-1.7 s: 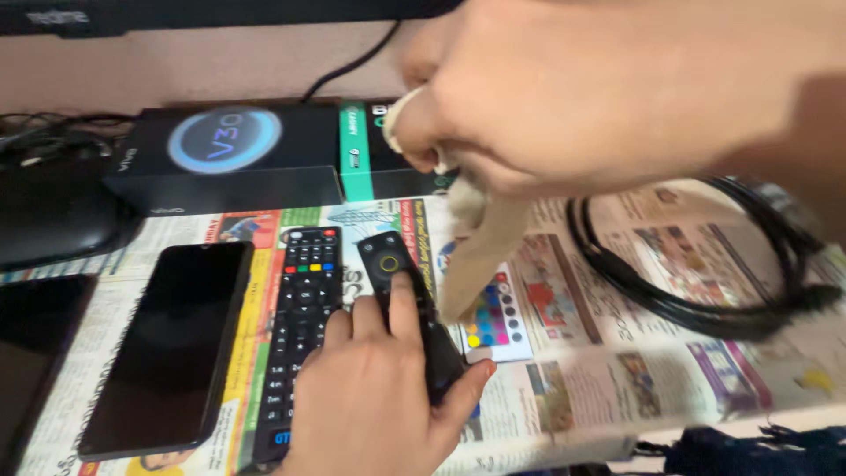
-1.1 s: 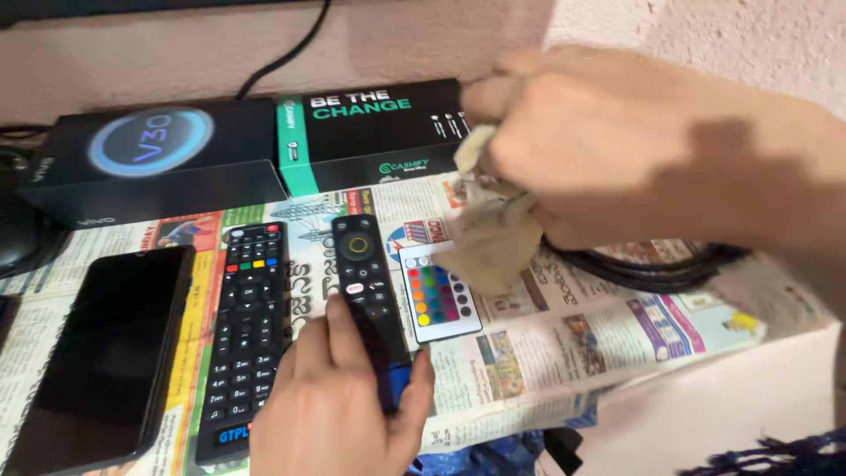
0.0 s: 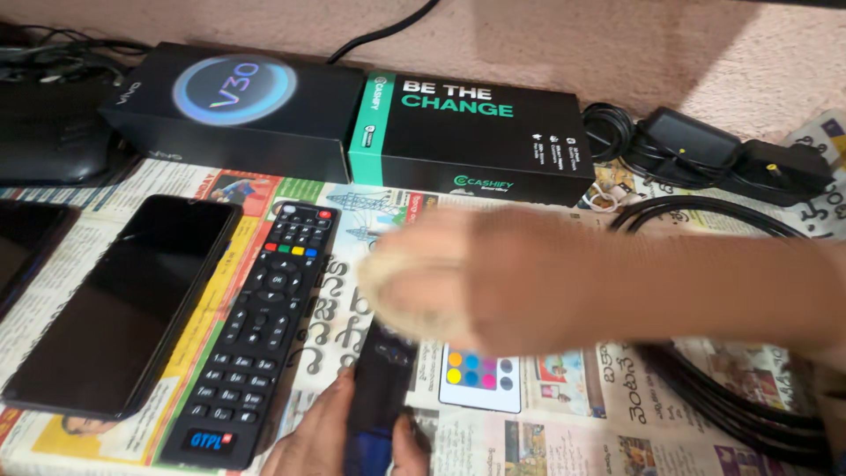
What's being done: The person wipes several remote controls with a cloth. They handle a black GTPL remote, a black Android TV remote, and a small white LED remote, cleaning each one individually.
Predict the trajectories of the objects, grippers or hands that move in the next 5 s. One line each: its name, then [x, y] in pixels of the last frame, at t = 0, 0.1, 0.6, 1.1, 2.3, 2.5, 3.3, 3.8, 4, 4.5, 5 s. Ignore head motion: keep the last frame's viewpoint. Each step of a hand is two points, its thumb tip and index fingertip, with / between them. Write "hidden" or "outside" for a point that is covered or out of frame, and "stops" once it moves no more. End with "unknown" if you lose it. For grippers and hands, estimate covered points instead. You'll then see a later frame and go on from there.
beige cleaning cloth: [403, 301] [423, 245] [505, 191] [500, 173] [371, 291] [392, 287] [408, 261] [394, 312] [409, 306] [396, 330] [376, 309]
black Android TV remote with blue tape: [383, 364] [386, 344] [379, 323] [417, 273] [374, 242] [352, 249] stops
left hand: [397, 416]/[330, 379] [394, 420]/[339, 385] [379, 440]/[301, 398] [469, 412]/[443, 284] [417, 399]/[376, 270] [420, 387]/[386, 266] [425, 385]/[384, 273] [428, 366]/[392, 251] [433, 381]/[385, 260] [440, 392]/[382, 259] [426, 386]/[368, 263]
right hand: [418, 330]/[396, 313] [436, 280]/[406, 244] [465, 255]/[420, 193] [469, 269]/[441, 189] [410, 406]/[373, 394] [444, 366]/[401, 364] [470, 348]/[412, 321] [458, 400]/[428, 365] [462, 396]/[446, 368] [447, 427]/[457, 398] [435, 432]/[455, 397]

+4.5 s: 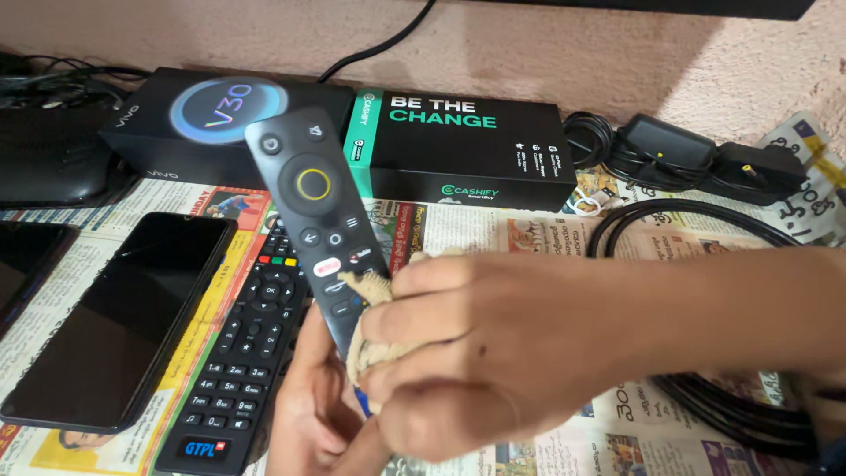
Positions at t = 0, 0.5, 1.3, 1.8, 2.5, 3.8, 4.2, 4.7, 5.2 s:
beige cleaning cloth: [373, 337] [353, 317] [396, 265] [373, 247] [383, 236] [386, 244] [419, 202] [413, 226] [405, 235]
black Android TV remote with blue tape: [338, 262] [338, 261] [313, 266] [324, 260] [364, 233] [379, 231] [378, 246] [362, 242] [373, 232]
left hand: [422, 400]/[365, 268] [409, 394]/[353, 273] [415, 375]/[347, 271] [402, 378]/[364, 264] [413, 365]/[385, 262] [424, 358]/[401, 240] [429, 360]/[417, 258] [424, 362]/[391, 239] [432, 357]/[402, 247]
right hand: [424, 434]/[432, 404] [411, 439]/[431, 403] [450, 357]/[402, 334] [419, 321]/[369, 294] [447, 329]/[386, 288] [451, 346]/[408, 292] [481, 317]/[439, 274] [441, 347]/[420, 294] [459, 339]/[436, 284]

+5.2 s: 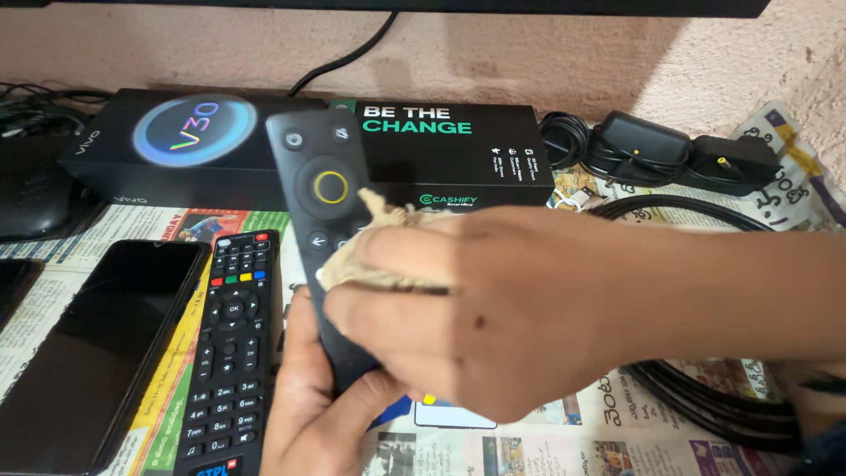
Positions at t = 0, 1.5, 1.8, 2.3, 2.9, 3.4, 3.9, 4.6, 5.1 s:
beige cleaning cloth: [364, 264] [392, 221] [312, 269] [362, 191] [390, 153] [332, 250] [353, 219] [335, 288] [373, 196]
black Android TV remote with blue tape: [337, 258] [335, 267] [314, 163] [344, 278] [343, 275] [341, 289] [339, 278] [340, 248] [356, 278]
left hand: [405, 381]/[369, 270] [399, 373]/[372, 273] [371, 382]/[356, 289] [396, 400]/[373, 282] [395, 400]/[376, 285] [394, 398]/[360, 250] [393, 399]/[376, 276] [383, 380]/[367, 273] [387, 404]/[381, 299]
right hand: [425, 366]/[397, 313] [436, 308]/[387, 251] [331, 370]/[261, 320] [383, 273]/[317, 236] [396, 243]/[352, 194] [391, 347]/[337, 285] [406, 320]/[366, 276] [384, 380]/[350, 345] [424, 295]/[388, 259]

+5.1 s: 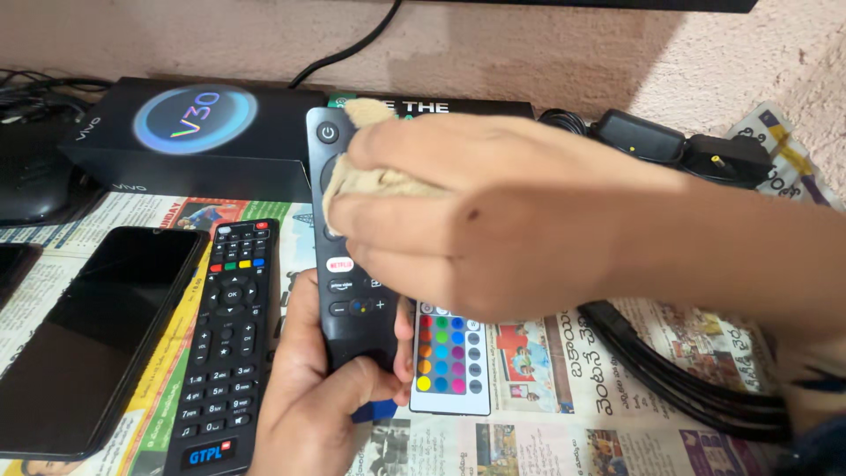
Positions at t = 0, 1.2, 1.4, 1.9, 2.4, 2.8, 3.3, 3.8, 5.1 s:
beige cleaning cloth: [370, 178] [358, 144] [363, 185] [356, 193] [366, 268] [423, 191] [402, 216] [320, 198] [415, 208]
black Android TV remote with blue tape: [352, 264] [358, 314] [362, 335] [366, 170] [325, 262] [313, 271] [343, 273] [327, 281] [358, 282]
left hand: [382, 391]/[377, 286] [385, 391]/[383, 298] [389, 387]/[393, 292] [386, 386]/[380, 291] [375, 387]/[354, 276] [370, 385]/[360, 278] [360, 307]/[349, 252] [355, 317]/[323, 232] [381, 322]/[352, 244]
right hand: [420, 280]/[384, 242] [391, 298]/[369, 264] [383, 333]/[388, 298] [351, 327]/[319, 309] [378, 326]/[379, 322] [403, 226]/[368, 147] [369, 246]/[381, 192] [390, 289]/[329, 270] [399, 232]/[373, 200]

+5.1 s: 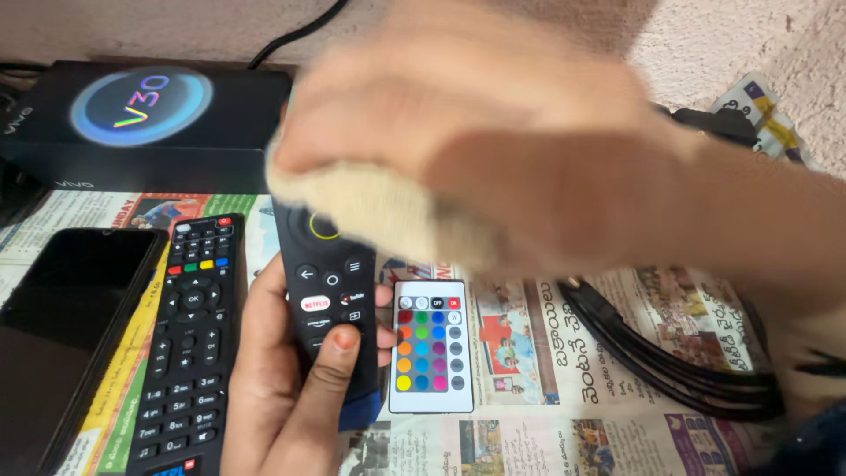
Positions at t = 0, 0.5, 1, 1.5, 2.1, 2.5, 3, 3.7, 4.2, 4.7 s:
beige cleaning cloth: [377, 205] [298, 167] [343, 152] [299, 203] [373, 117] [329, 149] [331, 142] [328, 200] [319, 235] [309, 278]
black Android TV remote with blue tape: [330, 280] [322, 335] [311, 279] [310, 286] [310, 290] [311, 299] [318, 301] [329, 284] [324, 347] [317, 350]
left hand: [356, 322]/[324, 241] [340, 325]/[305, 236] [344, 319]/[294, 233] [340, 322]/[307, 247] [345, 327]/[310, 254] [350, 324]/[303, 238] [356, 323]/[304, 236] [361, 326]/[312, 242] [341, 345]/[282, 246] [336, 358]/[284, 238]
right hand: [360, 231]/[329, 198] [366, 279]/[317, 242] [368, 154]/[325, 118] [343, 238]/[297, 180] [388, 122]/[343, 84] [329, 279]/[276, 224] [330, 236]/[293, 188] [357, 193]/[328, 154] [341, 313]/[275, 261] [349, 283]/[299, 241]

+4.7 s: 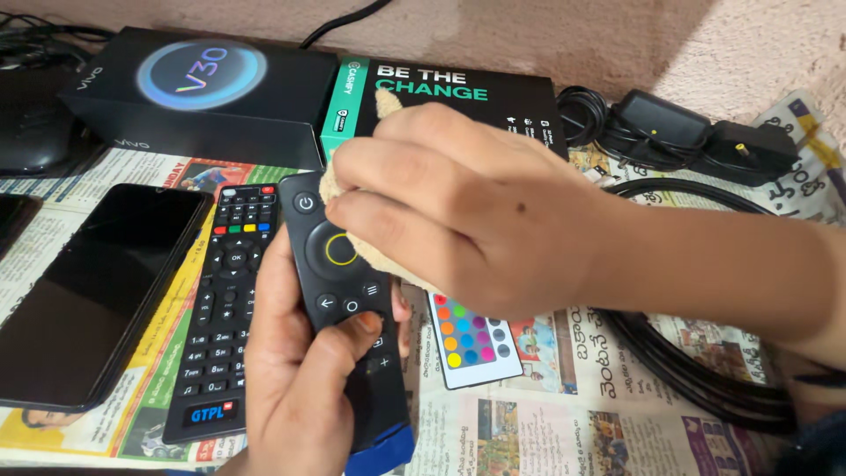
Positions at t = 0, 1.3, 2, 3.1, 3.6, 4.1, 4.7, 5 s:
beige cleaning cloth: [360, 238] [341, 265] [348, 312] [330, 299] [353, 293] [307, 328] [346, 306] [336, 390]
black Android TV remote with blue tape: [352, 315] [338, 314] [318, 315] [336, 283] [319, 310] [326, 289] [327, 312] [328, 282]
left hand: [369, 324]/[328, 204] [269, 257]/[322, 206] [242, 257]/[297, 211] [260, 261]/[322, 202] [239, 261]/[295, 213] [254, 254]/[319, 208] [248, 261]/[314, 209] [259, 257]/[324, 202]
right hand: [394, 249]/[357, 200] [348, 307]/[315, 265] [354, 337]/[321, 302] [343, 384]/[313, 337] [384, 344]/[350, 316] [334, 420]/[289, 404] [372, 387]/[337, 382] [353, 407]/[315, 430]

